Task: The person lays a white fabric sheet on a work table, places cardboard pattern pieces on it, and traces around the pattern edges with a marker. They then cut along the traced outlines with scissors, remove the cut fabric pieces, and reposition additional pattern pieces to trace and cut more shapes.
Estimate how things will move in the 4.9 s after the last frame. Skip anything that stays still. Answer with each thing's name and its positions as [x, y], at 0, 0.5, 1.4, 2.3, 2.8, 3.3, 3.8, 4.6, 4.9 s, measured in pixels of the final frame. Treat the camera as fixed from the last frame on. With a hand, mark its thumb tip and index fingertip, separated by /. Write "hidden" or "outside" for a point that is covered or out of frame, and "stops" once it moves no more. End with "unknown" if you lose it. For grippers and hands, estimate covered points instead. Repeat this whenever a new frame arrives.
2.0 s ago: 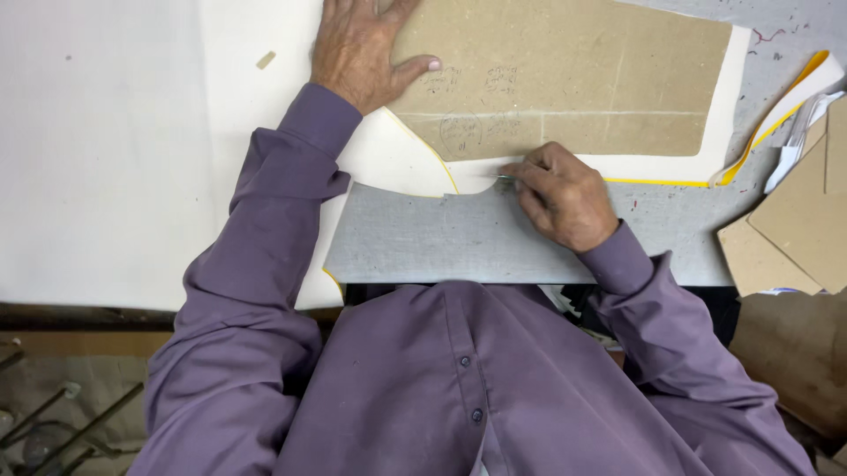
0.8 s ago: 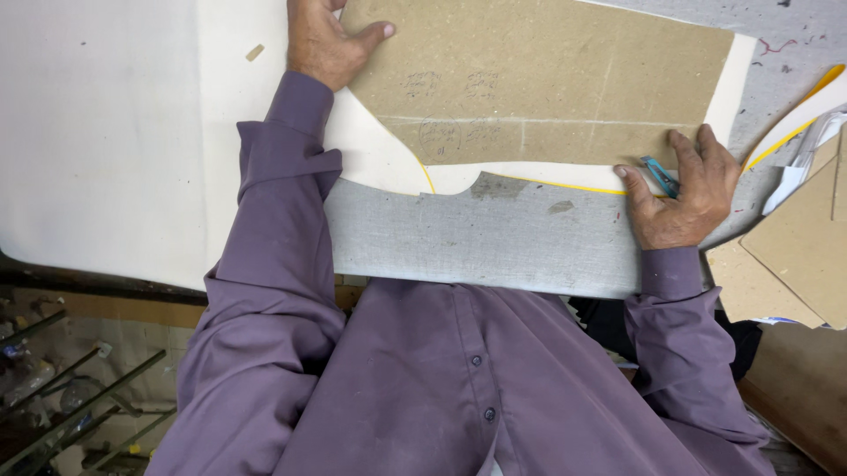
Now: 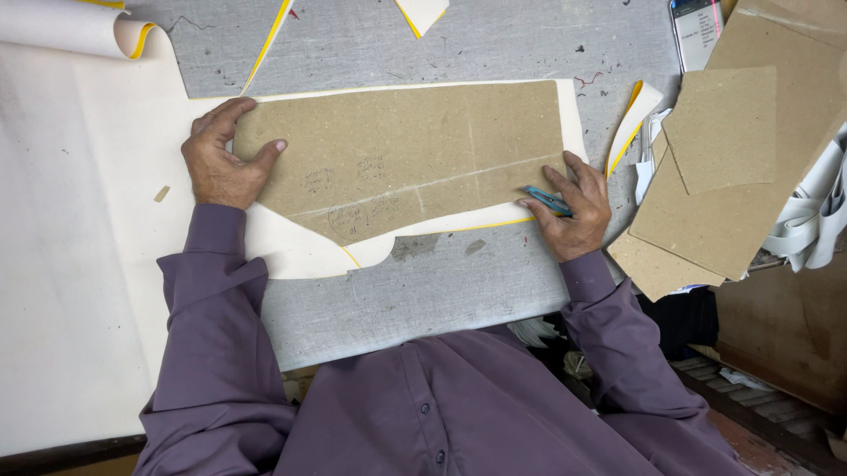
cardboard sleeve pattern: [404, 152] [407, 152] [427, 158] [414, 154] stops
blue cutting knife: [547, 201] [545, 199] [488, 213] [399, 231] [426, 225] [452, 219] [483, 211] [529, 195] [577, 189]
left hand: [280, 146]/[254, 105] [285, 145]/[259, 107] [308, 156]/[295, 139] [351, 228]/[328, 195] [360, 235]/[328, 195] [376, 261]/[327, 196] [373, 263]/[323, 199] [365, 263]/[317, 204] [365, 263]/[317, 204]
right hand: [521, 205]/[547, 171] [522, 204]/[544, 173] [489, 222]/[477, 206] [391, 242]/[365, 235] [419, 238]/[390, 228] [444, 228]/[415, 220] [472, 221]/[444, 212] [553, 207]/[526, 196] [594, 197]/[571, 187]

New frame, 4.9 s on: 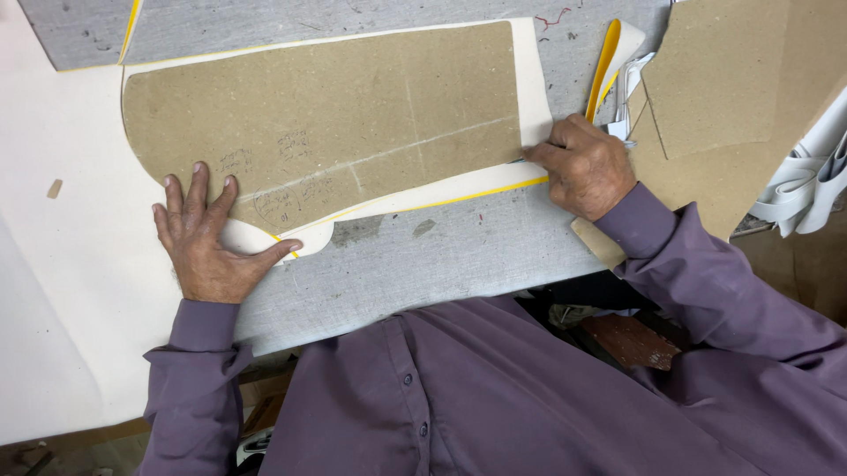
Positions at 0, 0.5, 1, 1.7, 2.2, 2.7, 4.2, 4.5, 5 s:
cardboard sleeve pattern: [324, 126] [324, 126] [336, 123] [335, 122] [330, 121] [331, 118] [361, 114] stops
blue cutting knife: [532, 156] [574, 153] [525, 176] [540, 148] [547, 175] [547, 175] [536, 146] stops
left hand: [300, 249]/[237, 186] [295, 242]/[235, 185] [165, 167]/[110, 142] [152, 169]/[123, 139] [156, 171]/[125, 140] [158, 171]/[125, 140] [174, 154]/[132, 129] [179, 156]/[142, 137] [184, 158]/[124, 148]
right hand: [555, 163]/[528, 152] [581, 157]/[569, 141] [497, 181]/[514, 144] [517, 149]/[557, 109] [806, 43]/[661, 122] [688, 34]/outside [541, 146]/[539, 119] [548, 146]/[544, 117] [549, 147]/[543, 121]

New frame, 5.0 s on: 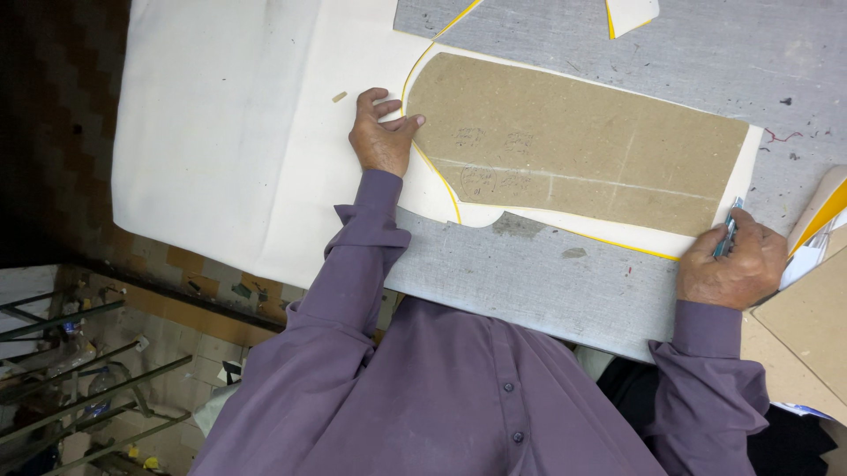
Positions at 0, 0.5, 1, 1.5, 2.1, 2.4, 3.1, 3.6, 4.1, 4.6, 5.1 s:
cardboard sleeve pattern: [569, 143] [560, 144] [560, 144] [560, 144] [560, 144] [560, 144] [560, 144] [550, 141] [557, 137] outside outside
blue cutting knife: [728, 233] [740, 246] [770, 145] [754, 195] [737, 251] [797, 277] [716, 265] [760, 233] [767, 218] outside [735, 219]
tapered white and yellow fabric strip: [615, 235] [615, 235] [615, 235] [615, 235] [650, 250] [608, 244] [599, 244] [538, 261] stops
short white and yellow fabric strip: hidden hidden hidden [737, 209] [732, 199] [784, 223] [773, 224] stops
left hand: [420, 120]/[388, 95] [561, 176]/[562, 150] [659, 238]/[719, 144] [652, 236]/[710, 146] [621, 262]/[638, 239] [623, 268]/[644, 250] [597, 262]/[624, 232] [496, 251]/[487, 161] [498, 243]/[484, 156] [502, 243]/[487, 156] [448, 224]/[439, 117]
right hand: [724, 249]/[732, 223] [743, 228]/[764, 208] [745, 140]/[756, 124] [680, 306]/[686, 289] [712, 253]/[763, 220] [741, 266]/[797, 247] [680, 255]/[703, 248] [703, 226]/[740, 216] [731, 198]/[739, 193] outside [674, 212]/[741, 217]

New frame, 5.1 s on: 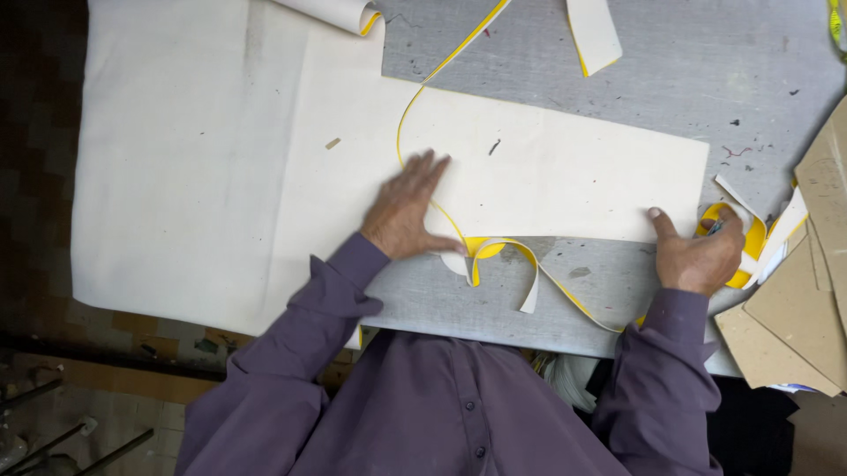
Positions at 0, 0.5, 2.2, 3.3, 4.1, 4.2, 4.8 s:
blue cutting knife: [716, 227] hidden [550, 226] hidden [467, 135] [499, 214] [752, 220]
white fabric sleeve piece: [556, 169] [513, 165] hidden hidden outside stops
long white and yellow offcut with thin tail: [593, 33] [593, 33] [593, 33] [593, 33] [448, 179] [489, 270] [700, 246]
tapered white and yellow fabric strip: [543, 271] [543, 271] [543, 247] [587, 258] stops
left hand: [463, 258]/[441, 156] [422, 216]/[399, 131] [314, 63]/[302, 34] [377, 122]/[379, 84] [373, 122]/[373, 83] [372, 123]/[369, 89] [364, 126]/[361, 96]
right hand: [657, 224]/[713, 223] [582, 188]/[597, 189] [545, 229]/[566, 212] [415, 83]/[409, 69] [440, 153]/[439, 125] [486, 231]/[487, 212] [735, 229]/[753, 212]

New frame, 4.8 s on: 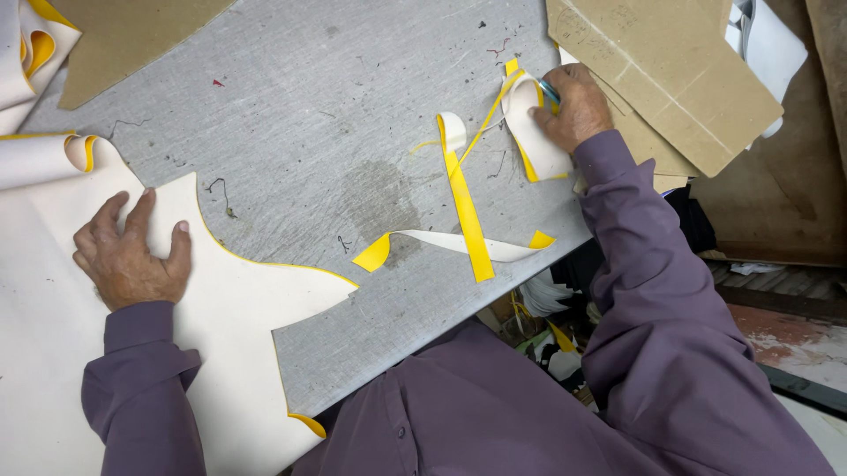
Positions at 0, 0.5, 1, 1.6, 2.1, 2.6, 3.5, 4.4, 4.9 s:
blue cutting knife: [548, 91] [567, 90] [569, 86] [477, 238] [503, 356] [465, 276] [434, 171] [434, 171] hidden
large white fabric sheet: [93, 337] [93, 337] [93, 337] [93, 337] [93, 337] [93, 337] [131, 322] [180, 432] [295, 287]
looped white and yellow fabric strip: [532, 123] [532, 123] [532, 123] [489, 189] [508, 303] hidden hidden hidden hidden
long white and yellow offcut with thin tail: [532, 132] [442, 271] [442, 271] [437, 279] [478, 348] hidden hidden hidden hidden
tapered white and yellow fabric strip: [457, 245] [457, 245] [457, 245] [402, 252] [475, 349] hidden hidden hidden hidden
short white and yellow fabric strip: [463, 205] [463, 205] [463, 205] [440, 197] [471, 314] hidden hidden hidden hidden
left hand: [180, 236]/[152, 212] [181, 233]/[153, 208] [185, 232]/[154, 206] [178, 240]/[149, 206] [182, 235]/[147, 203] [280, 474]/[261, 395] [55, 273]/outside outside outside
right hand: [544, 104]/[546, 83] [538, 107]/[578, 83] [548, 100]/[576, 83] [454, 290]/[445, 226] [497, 379]/[496, 350] [437, 302]/[440, 283] [269, 420]/[268, 413] [410, 447]/[386, 451] [600, 124]/[594, 122]

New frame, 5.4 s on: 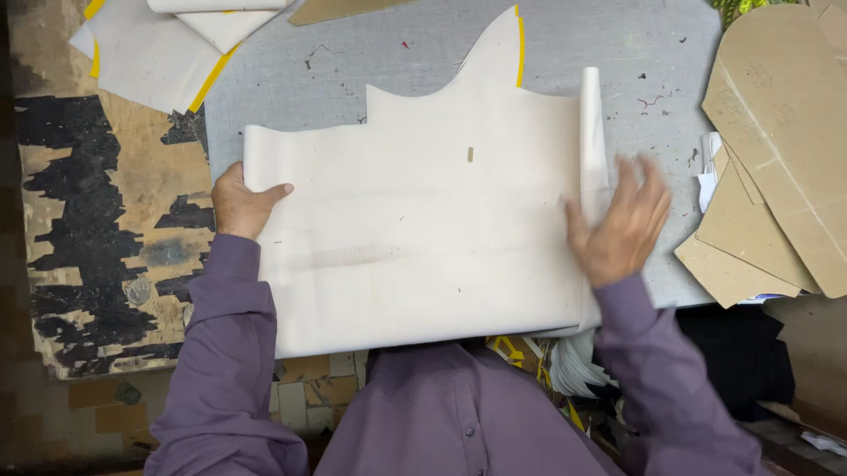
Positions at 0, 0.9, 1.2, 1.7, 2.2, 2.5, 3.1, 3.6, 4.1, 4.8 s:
large white fabric sheet: [423, 218] [437, 221] [440, 218] [444, 223] [440, 224] [442, 221] [445, 221] [451, 220] [453, 221] [419, 239]
left hand: [289, 185]/[270, 169] [287, 188]/[256, 179] [288, 187]/[259, 178] [292, 197]/[266, 184] [294, 196]/[269, 185] [295, 196]/[262, 185] [297, 199]/[214, 162] [303, 197]/[216, 163] [488, 217]/[460, 153] [480, 240]/[477, 207]
right hand: [566, 199]/[621, 162] [644, 270]/[660, 272] [621, 303]/[641, 308] [649, 302]/[665, 303] [648, 321]/[645, 317] [669, 310]/[662, 313] [638, 185]/[665, 178] [632, 162]/[648, 167] [631, 168]/[634, 167] [596, 157]/[598, 144]

